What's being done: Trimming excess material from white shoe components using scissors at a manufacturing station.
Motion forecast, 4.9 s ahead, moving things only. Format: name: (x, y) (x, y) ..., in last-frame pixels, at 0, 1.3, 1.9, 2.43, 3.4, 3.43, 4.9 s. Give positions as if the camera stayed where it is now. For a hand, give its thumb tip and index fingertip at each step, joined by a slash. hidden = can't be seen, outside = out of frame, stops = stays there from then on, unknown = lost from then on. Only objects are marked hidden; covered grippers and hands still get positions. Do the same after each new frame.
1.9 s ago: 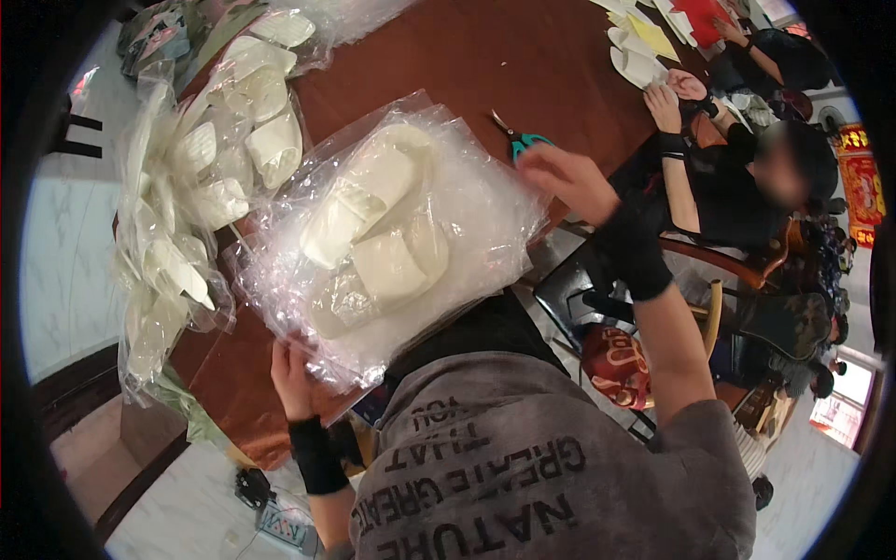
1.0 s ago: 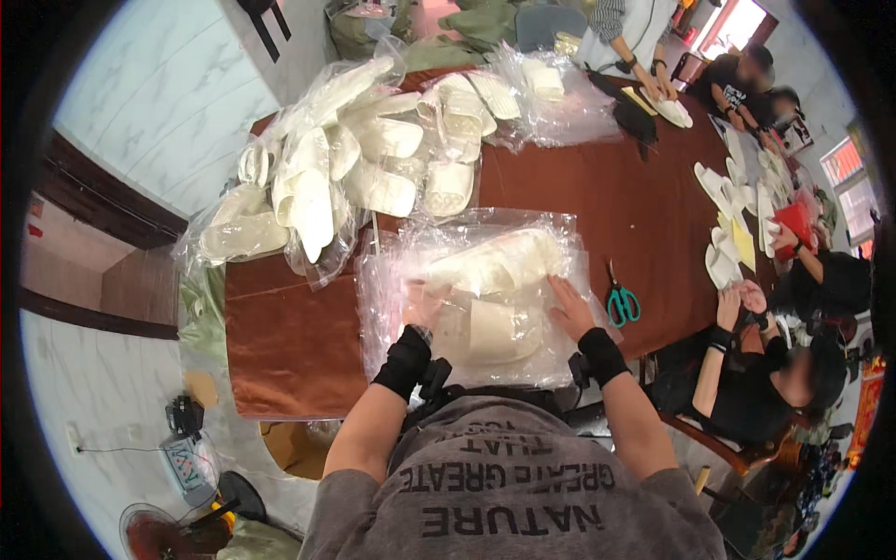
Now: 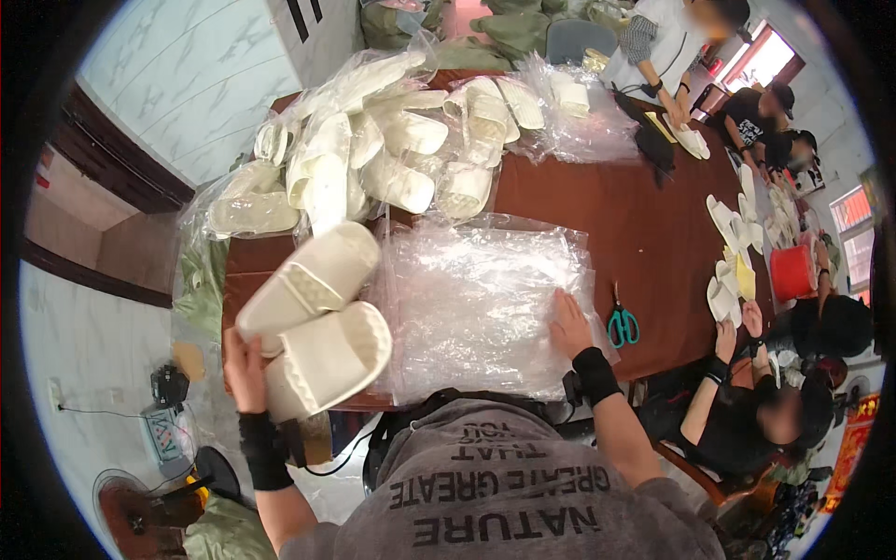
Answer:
teal-handled scissors: (620, 321) (620, 321) (615, 306) (604, 324) (573, 310) (579, 305) (595, 323)
white slipper: (311, 283) (503, 276) stops
white slipper: (319, 364) (491, 339) (502, 338) stops
left hand: (254, 337)/(248, 333) (439, 337)/(430, 306) (517, 299)/(516, 290) (539, 313)/(541, 306) (535, 308)/(534, 306) (536, 307)/(535, 306) (240, 445)/(237, 450)
right hand: (556, 325)/(559, 291) (527, 322)/(527, 315) (607, 326)/(616, 307) (606, 338)/(615, 316) (572, 324)/(579, 295) (577, 322)/(585, 294) (640, 397)/(635, 394)

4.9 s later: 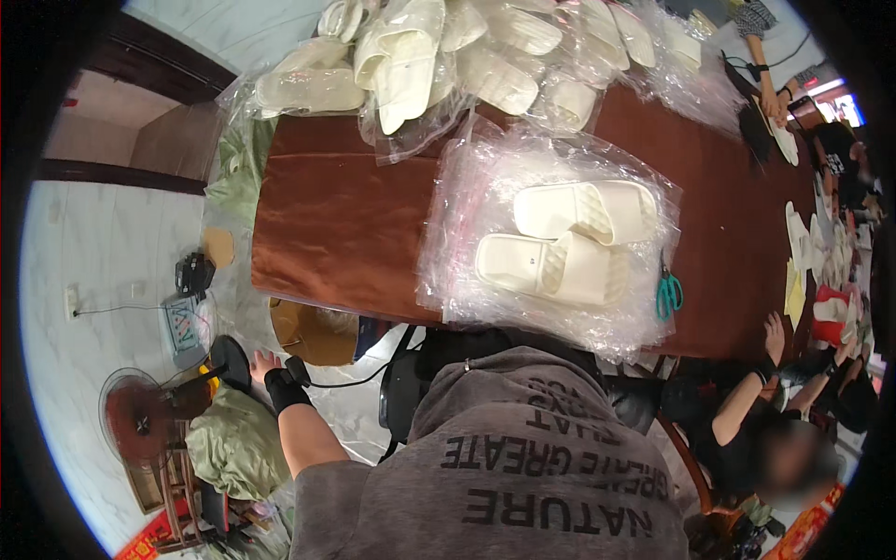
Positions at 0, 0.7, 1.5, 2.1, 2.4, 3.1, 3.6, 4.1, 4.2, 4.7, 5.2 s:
white slipper: (585, 213) (585, 213) (585, 213) (576, 212) (602, 203) (630, 245) (718, 225) (732, 248) stops
white slipper: (553, 269) (553, 269) (553, 269) (567, 299) (537, 261) (583, 301) (728, 192) (780, 211) stops
white slipper: hidden hidden hidden hidden hidden hidden (403, 52) (411, 52) (402, 56) (383, 74) (569, 122)
white slipper: hidden hidden hidden hidden hidden hidden hidden (410, 76) (401, 80) (376, 118) (522, 188)
clear plastic bag: hidden hidden hidden hidden hidden hidden (403, 78) (413, 61) (402, 64) (374, 91) (544, 146)
left hand: (253, 349)/(248, 353) (329, 234)/(331, 221) (533, 238)/(535, 230) (556, 264)/(560, 255) (552, 243)/(556, 240) (594, 269)/(610, 266) (510, 113)/(477, 54) (399, 107)/(380, 72) (382, 97)/(381, 72) (312, 74)/(316, 55) (488, 129)/(487, 99)
right hand: (667, 370)/(664, 366) (529, 439)/(534, 431) (580, 438)/(583, 433) (604, 238)/(605, 197) (597, 225)/(617, 188) (635, 272)/(641, 224) (739, 267)/(741, 252) (561, 453)/(558, 451) (545, 474)/(540, 470) (526, 506)/(519, 497) (640, 406)/(631, 402)

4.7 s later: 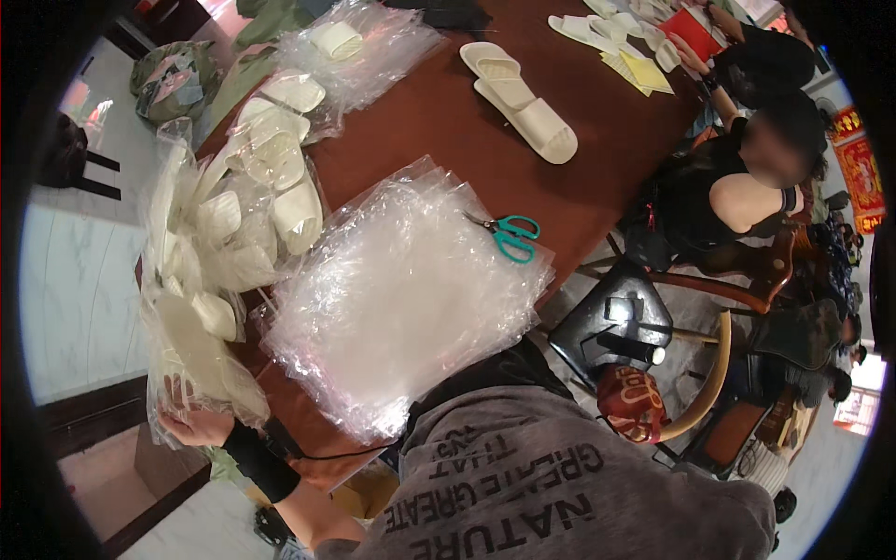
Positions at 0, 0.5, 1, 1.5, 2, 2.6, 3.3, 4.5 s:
white slipper: (196, 347) (254, 307) (377, 311) (416, 285) (393, 274) (393, 274) (404, 265) (359, 275)
white slipper: (221, 375) (281, 378) (359, 382) (405, 334) (439, 316) (439, 316) (456, 309) (422, 311)
clear plastic bag: (203, 364) (255, 353) (349, 358) (383, 326) (402, 298) (390, 306) (398, 290) (390, 279)
left hand: (169, 408)/(159, 392) (217, 411)/(204, 389) (285, 392)/(299, 372) (268, 395)/(287, 375) (373, 414)/(377, 391) (359, 351)/(370, 342) (439, 292)/(431, 262) (381, 311)/(375, 289)
right hand: (617, 458)/(607, 455) (614, 312)/(606, 315) (479, 186)/(467, 183) (516, 272)/(511, 242) (529, 232)/(519, 213) unknown

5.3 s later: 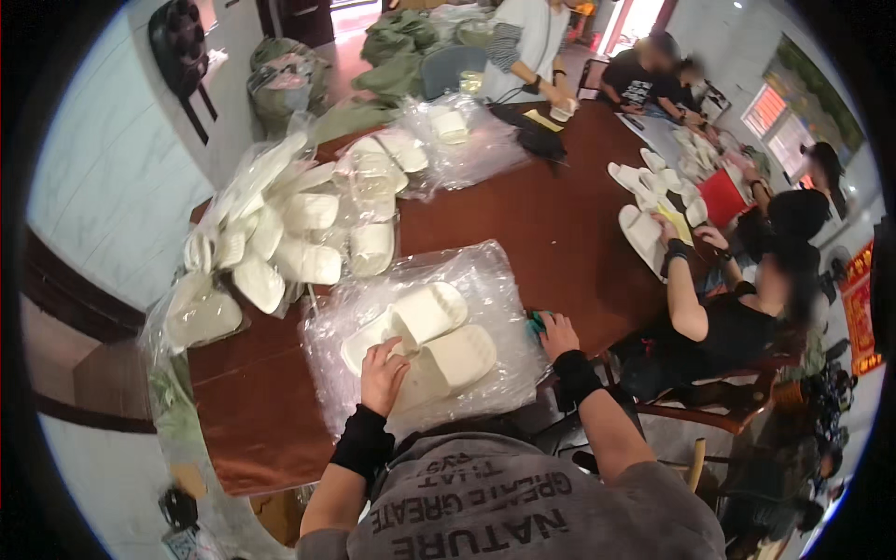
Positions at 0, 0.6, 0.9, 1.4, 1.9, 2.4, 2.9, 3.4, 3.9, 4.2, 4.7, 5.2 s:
teal-handled scissors: (536, 323) (559, 323) (481, 377) (449, 363) (548, 288) (544, 308) stops
white slipper: (409, 323) (409, 323) (409, 323) (409, 323) (409, 323) (409, 323) (409, 323) (409, 323) (409, 323) (409, 323) (409, 323) (450, 288)
white slipper: (442, 365) (442, 365) (442, 365) (442, 365) (442, 365) (442, 365) (442, 365) (429, 371) (390, 373) (346, 385) (363, 380) (441, 281)
left hand: (406, 368)/(404, 362) (401, 354)/(399, 351) (405, 338)/(401, 335) (400, 342)/(396, 337) (189, 436)/(195, 434) (218, 503)/(220, 503) (223, 536)/(227, 535) (311, 404)/(297, 385) (376, 392)/(368, 373) (380, 393)/(375, 374) (373, 401)/(363, 385) (378, 390)/(374, 368)
right hand: (543, 337)/(543, 313) (563, 317)/(551, 314) (506, 354)/(463, 383) (464, 345)/(436, 364) (545, 286)/(555, 266) (538, 288)/(538, 274) (536, 294)/(533, 281) (464, 368)/(444, 369) (413, 389)/(411, 374) (342, 389)/(351, 379) (356, 381)/(362, 369) (443, 290)/(449, 276)

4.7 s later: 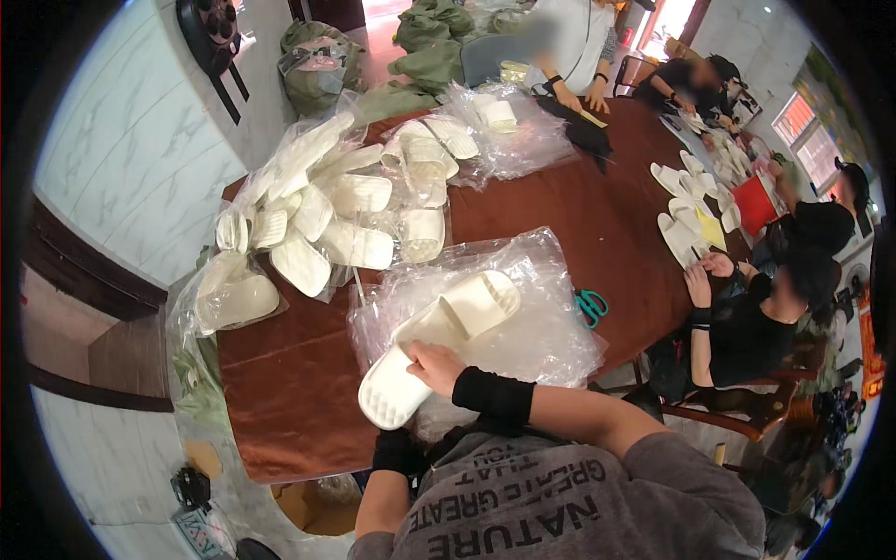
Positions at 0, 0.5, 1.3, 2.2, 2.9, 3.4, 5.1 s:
white slipper: (465, 311) (504, 282) (622, 217) (622, 217) (622, 217) (622, 217) hidden
white slipper: (409, 370) (492, 274) (605, 206) (605, 206) (605, 206) (605, 206) hidden
white slipper: (421, 232) (421, 232) (428, 222) (546, 186) (461, 322) (470, 317) (470, 317)
white slipper: hidden hidden (438, 239) (549, 220) (503, 348) (511, 351) (511, 351)
clear plastic bag: (421, 237) (421, 237) (429, 227) (543, 199) (489, 319) (490, 322) (483, 318)
left hand: (416, 391)/(406, 374) (424, 380)/(421, 358) (430, 387)/(423, 365) (429, 380)/(421, 358) (416, 381)/(405, 356) (401, 362)/(394, 345) (467, 365)/(471, 341)
right hand: (407, 370)/(413, 359) (502, 283)/(508, 270) (435, 250)/(433, 226) (610, 154)/(607, 155) (542, 297)/(543, 288) (549, 301)/(552, 299) (548, 301)/(545, 302)

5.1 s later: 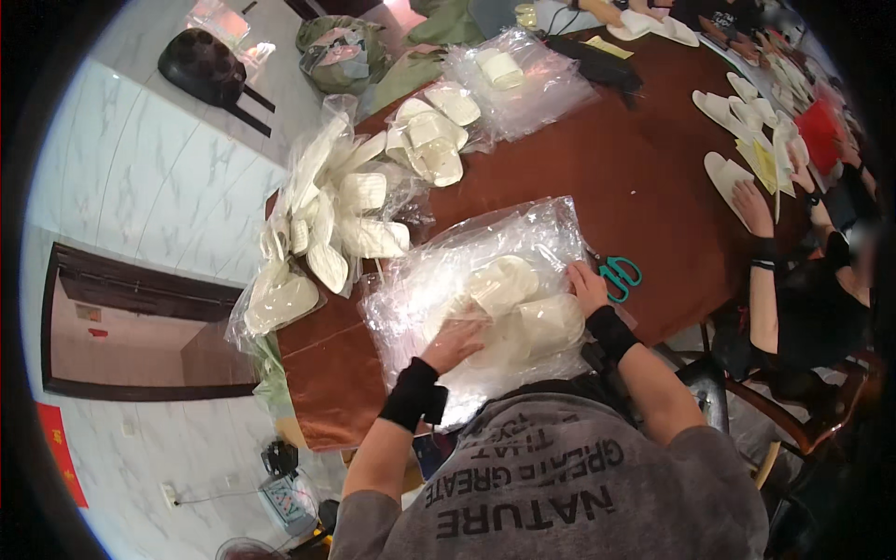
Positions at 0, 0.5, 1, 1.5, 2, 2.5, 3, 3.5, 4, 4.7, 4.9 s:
teal-handled scissors: (616, 274) (616, 274) (616, 274) (616, 274) (615, 266) (625, 263) (526, 337) (487, 342) (565, 257) (582, 259) (582, 259)
white slipper: (487, 295) (502, 286) (361, 368) (454, 303) (446, 314) stops
white slipper: (529, 332) (538, 326) (399, 374) (510, 308) (506, 321) (506, 321) (506, 321) (506, 321) (506, 321) (503, 326) (471, 346)
left hand: (481, 346)/(486, 321) (519, 312)/(515, 304) (366, 383)/(367, 375) (482, 313)/(480, 311) (464, 337)/(465, 324) (486, 338)/(484, 328) (471, 331)/(467, 329) (464, 329)/(460, 327) (299, 466)/(304, 465) (467, 378)/(451, 355) (473, 378)/(454, 358)
right hand: (572, 270)/(570, 271) (563, 281)/(573, 277) (564, 276)/(569, 272) (571, 274)/(576, 268) (621, 284)/(619, 262) (635, 272)/(633, 248) (533, 341)/(520, 320) (483, 339)/(488, 339) (572, 258)/(568, 224) (526, 314)/(520, 312) (511, 346)/(506, 334)

